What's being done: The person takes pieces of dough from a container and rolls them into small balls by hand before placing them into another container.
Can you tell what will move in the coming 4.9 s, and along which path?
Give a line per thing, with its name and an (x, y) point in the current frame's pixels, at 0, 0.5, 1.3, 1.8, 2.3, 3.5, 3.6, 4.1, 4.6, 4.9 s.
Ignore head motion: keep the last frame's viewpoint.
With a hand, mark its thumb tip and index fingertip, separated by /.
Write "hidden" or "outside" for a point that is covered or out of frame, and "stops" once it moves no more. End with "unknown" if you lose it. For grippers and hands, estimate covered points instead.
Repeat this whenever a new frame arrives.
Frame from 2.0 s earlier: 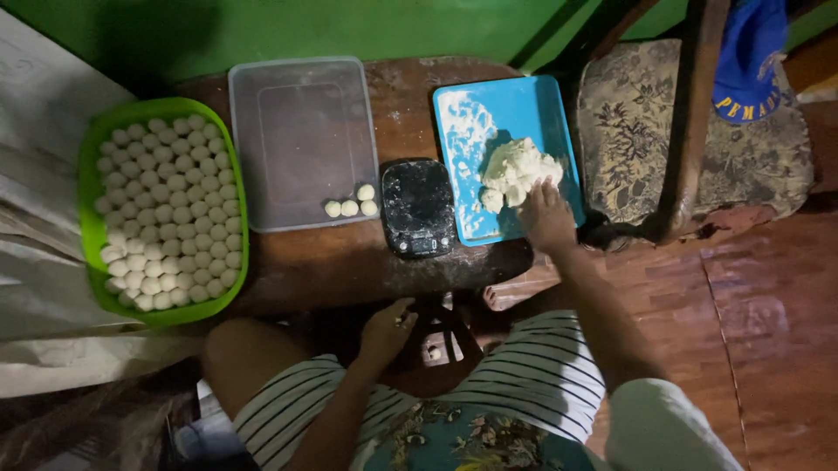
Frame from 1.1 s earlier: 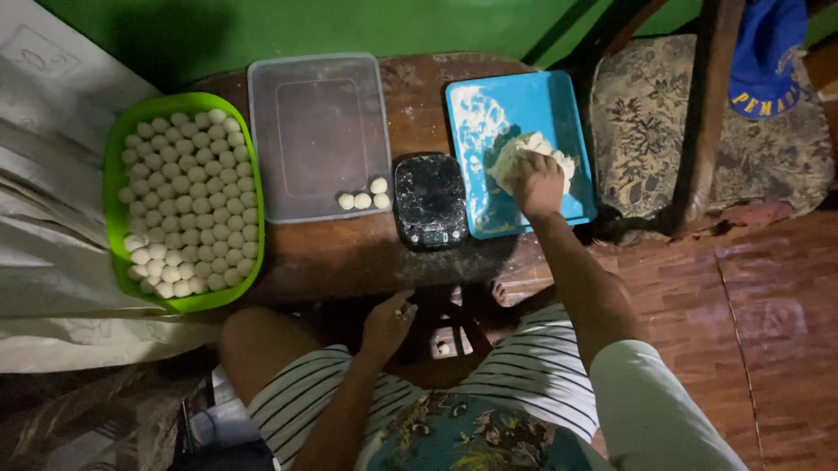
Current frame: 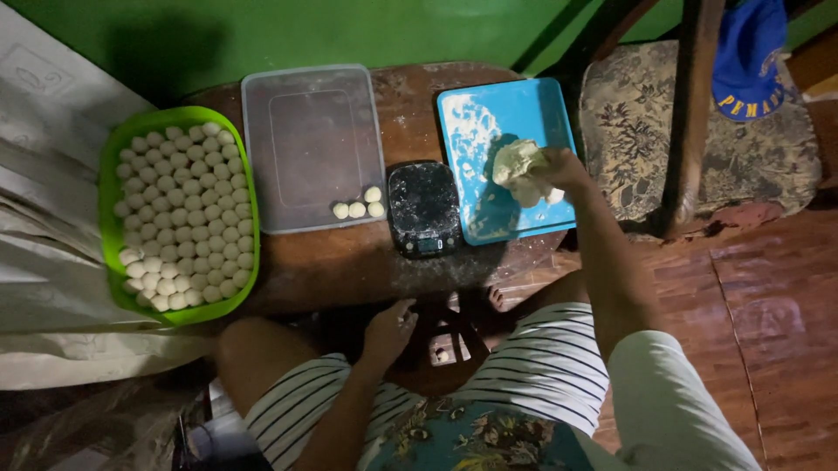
left hand: (413, 311)/(413, 298) (417, 316)/(416, 301) (419, 317)/(417, 304) (417, 322)/(418, 307) (451, 344)/(438, 346) (457, 316)/(445, 307) (453, 319)/(443, 311) (473, 333)/(462, 317) (481, 300)/(482, 287) (513, 277)/(506, 241)
right hand: (525, 171)/(535, 160) (521, 192)/(518, 163) (507, 222)/(527, 181) (527, 219)/(529, 196) (517, 223)/(511, 202) (517, 229)/(531, 196) (499, 243)/(517, 206) (493, 208)/(514, 163) (545, 155)/(551, 150) (531, 190)/(549, 201)

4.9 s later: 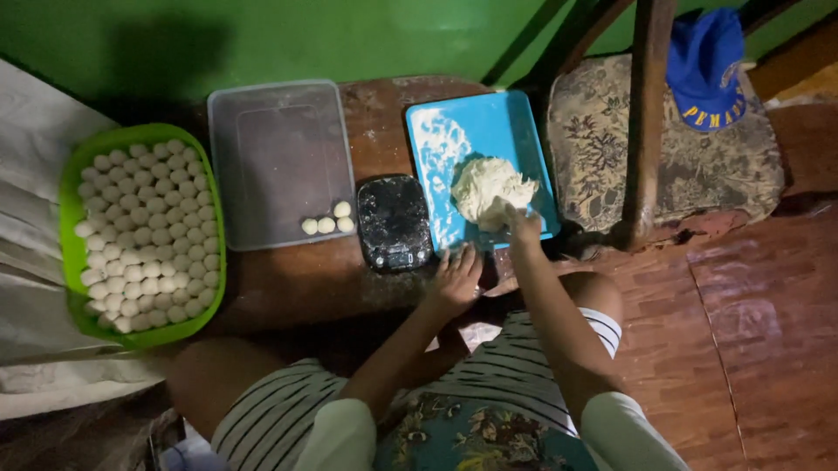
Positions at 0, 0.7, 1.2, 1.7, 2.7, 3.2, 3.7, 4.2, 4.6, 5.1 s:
large lump of white dough: (491, 191) (492, 190) (509, 149) (489, 161) (480, 161) (484, 168) stops
right hand: (504, 203)/(523, 213) (515, 186)/(528, 189) (518, 130)/(545, 128) (498, 206)/(506, 195) (457, 226)/(447, 188) (495, 212)/(519, 197) (484, 205)/(508, 178) (489, 207)/(514, 182) (505, 188)/(512, 181) (477, 222)/(498, 193)

